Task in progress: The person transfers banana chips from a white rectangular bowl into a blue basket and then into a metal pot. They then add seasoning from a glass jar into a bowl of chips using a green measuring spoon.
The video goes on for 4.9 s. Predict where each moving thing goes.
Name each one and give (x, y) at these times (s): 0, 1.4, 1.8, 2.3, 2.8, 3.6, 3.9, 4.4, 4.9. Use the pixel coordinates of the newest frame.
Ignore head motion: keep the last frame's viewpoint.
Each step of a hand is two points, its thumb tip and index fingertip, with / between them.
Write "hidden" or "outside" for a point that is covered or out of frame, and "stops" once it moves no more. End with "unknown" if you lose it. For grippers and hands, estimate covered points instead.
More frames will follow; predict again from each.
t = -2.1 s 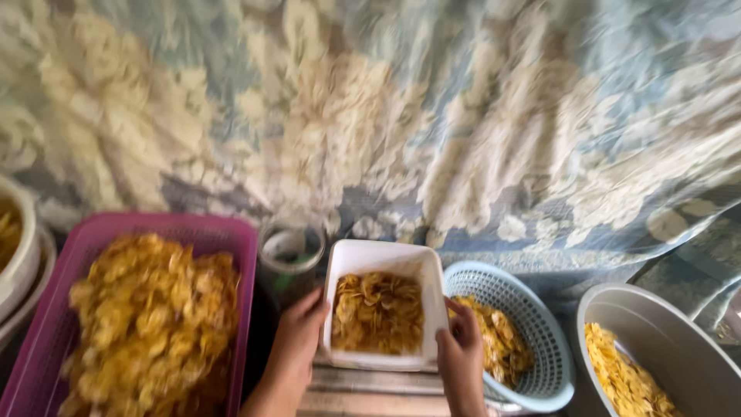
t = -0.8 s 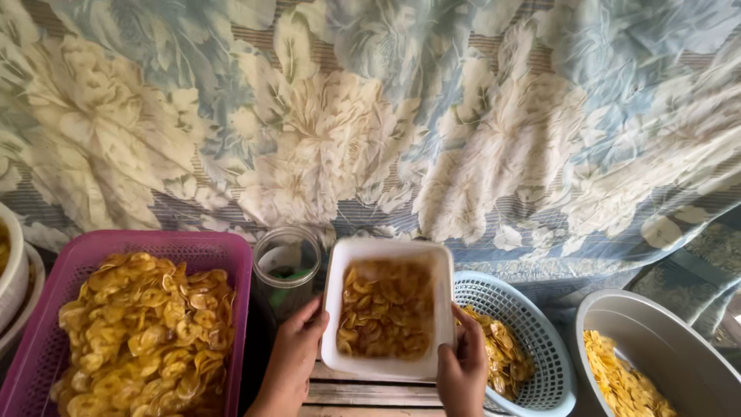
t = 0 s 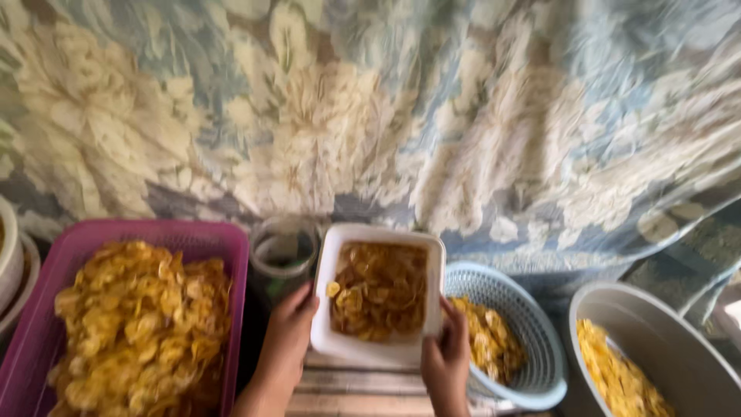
white rectangular plastic bowl: (377, 295) (376, 303) (374, 299) (374, 298) (373, 299) (376, 311) (382, 299) stops
batch of glazed banana chips: (377, 293) (368, 312) (373, 299) (371, 301) (373, 298) (370, 317) (379, 307) stops
left hand: (317, 298)/(315, 285) (320, 305)/(318, 290) (320, 303)/(322, 289) (320, 299)/(325, 287) (324, 297)/(330, 287) (324, 307)/(327, 295) (323, 302)/(322, 286) (328, 301)/(329, 282) (326, 303)/(322, 284)

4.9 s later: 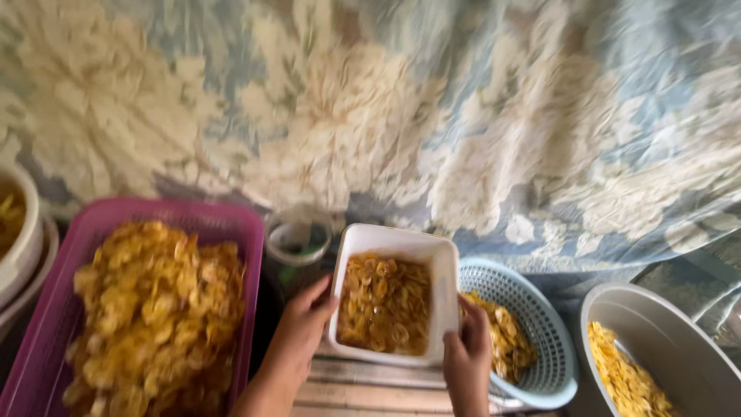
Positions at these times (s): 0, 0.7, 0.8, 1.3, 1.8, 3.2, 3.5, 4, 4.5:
white rectangular plastic bowl: (395, 295) (388, 303) (397, 292) (396, 289) (395, 293) (384, 301) (384, 305) stops
batch of glazed banana chips: (384, 303) (378, 304) (389, 291) (390, 288) (389, 291) (378, 302) (377, 312) stops
left hand: (336, 298)/(332, 278) (338, 297)/(346, 289) (337, 293)/(336, 275) (337, 297)/(334, 276) (336, 296)/(334, 275) (330, 298)/(340, 288) (327, 302)/(328, 289) (328, 307)/(334, 293) (333, 304)/(343, 296)
right hand: (449, 336)/(458, 296) (443, 340)/(445, 307) (450, 333)/(461, 294) (453, 332)/(462, 289) (448, 339)/(461, 298) (440, 340)/(442, 305) (442, 339)/(446, 303) (441, 344)/(446, 311) (439, 343)/(442, 310)

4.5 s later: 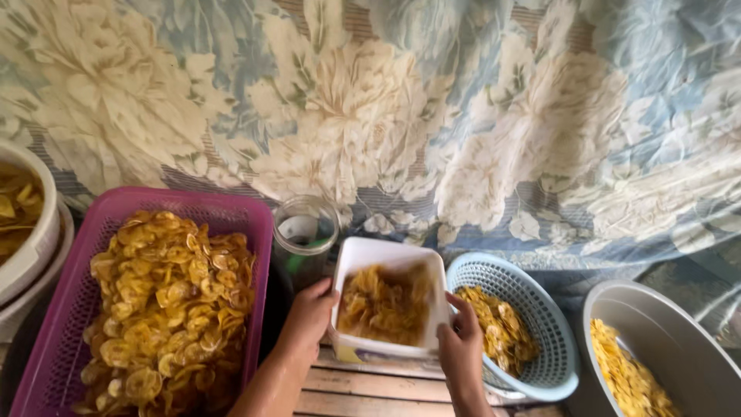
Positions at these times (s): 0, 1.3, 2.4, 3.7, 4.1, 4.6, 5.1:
white rectangular plastic bowl: (388, 300) (395, 296) (395, 293) (398, 286) (392, 285) (392, 283) (409, 262)
batch of glazed banana chips: (384, 303) (384, 301) (383, 299) (387, 294) (388, 286) (388, 285) (392, 270)
left hand: (340, 294)/(349, 286) (342, 294)/(346, 281) (335, 292)/(335, 276) (338, 290)/(339, 275) (337, 291)/(337, 274) (339, 283)/(343, 271) (349, 276)/(346, 256)
right hand: (443, 333)/(446, 301) (447, 332)/(453, 298) (448, 324)/(455, 285) (453, 326)/(460, 289) (445, 327)/(451, 290) (446, 323)/(450, 287) (464, 297)/(479, 269)

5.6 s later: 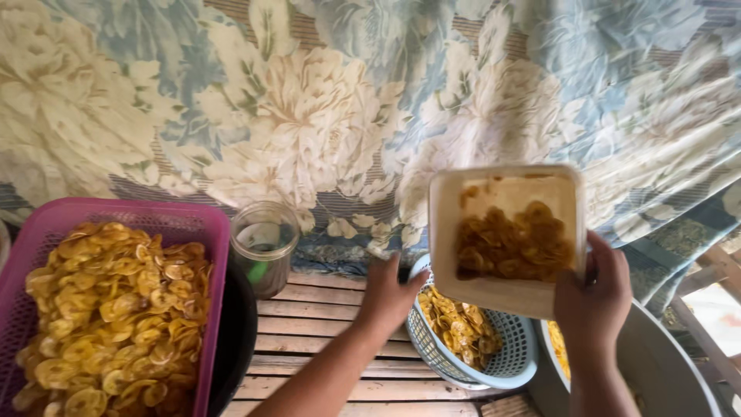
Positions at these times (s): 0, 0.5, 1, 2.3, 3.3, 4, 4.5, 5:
white rectangular plastic bowl: (507, 240) (523, 263) (533, 271) (539, 277) (550, 272) (525, 267) (372, 288) (322, 319)
batch of glazed banana chips: (513, 244) (470, 312) (461, 318) stops
left hand: (429, 276)/(405, 254) (422, 325)/(419, 302) (420, 324)/(419, 306) (419, 318)/(417, 298) (419, 314)/(418, 297) (409, 273)/(390, 249) (311, 298)/(303, 275) (265, 338)/(255, 310)
right hand: (573, 267)/(584, 233) (541, 307)/(521, 283) (554, 327)/(532, 301) (571, 320)/(546, 294) (588, 329)/(568, 301) (568, 310)/(594, 275) (507, 286)/(495, 270) (549, 356)/(569, 362)

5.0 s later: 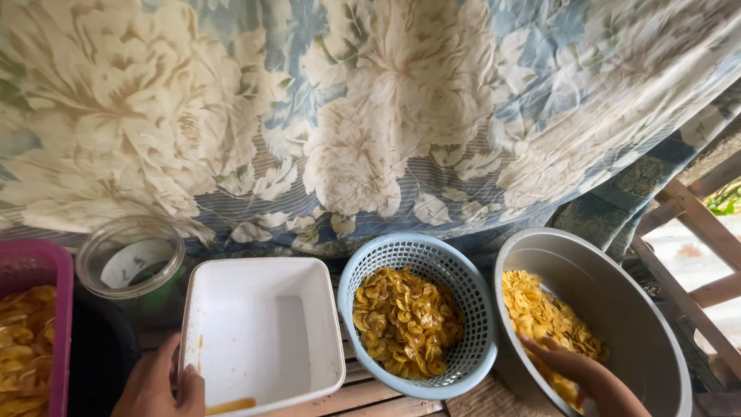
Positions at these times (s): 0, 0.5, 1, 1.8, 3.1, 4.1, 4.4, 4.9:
white rectangular plastic bowl: (264, 336) (290, 325) (288, 315) (286, 314) (297, 314) (289, 321) (292, 313) (289, 315)
handful of yellow banana chips: hidden hidden hidden (581, 352) (307, 296) (282, 328) stops
left hand: (189, 373)/(175, 339) (223, 349)/(212, 319) (225, 340)/(213, 315) (221, 342)/(208, 317) (237, 340)/(225, 312) (227, 350)/(214, 321) (230, 343)/(220, 315) (226, 339)/(214, 311)
right hand: (523, 341)/(543, 341) (533, 384)/(536, 353) (518, 375)/(523, 349) (585, 341)/(583, 329) (287, 297)/(297, 257) (504, 338)/(518, 312) (503, 344)/(509, 324) (552, 331)/(560, 326)

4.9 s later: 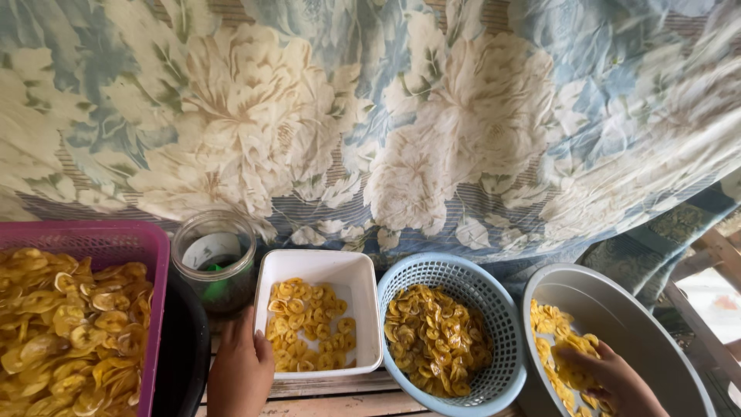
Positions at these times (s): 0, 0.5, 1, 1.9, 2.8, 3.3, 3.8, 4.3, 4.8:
white rectangular plastic bowl: (317, 313) (319, 308) (309, 334) stops
glass seasoning jar: (215, 259) (215, 259) (215, 259) (229, 266) (249, 263) (257, 261) (255, 263) (253, 268) (258, 274)
green measuring spoon: (215, 285) (215, 285) (215, 285) (215, 285) (279, 266) (310, 257) (351, 297) (326, 269) hidden
handful of yellow banana chips: (578, 357) (592, 347) (369, 297) hidden hidden hidden hidden hidden hidden
left hand: (259, 332)/(248, 305) (264, 329)/(250, 304) (242, 296)/(220, 263) (209, 232)/(213, 238) (245, 241)/(249, 235) (248, 234)/(255, 226) (253, 235)/(258, 229) (254, 239)/(259, 235) (273, 245)/(275, 241)
right hand: (566, 346)/(574, 342) (581, 337)/(585, 336) (348, 309)/(349, 274) (243, 269)/(243, 258) (262, 270)/(262, 268) (350, 260)/(343, 263) (385, 313)/(384, 308) (380, 281)/(378, 273) (277, 270)/(276, 268)

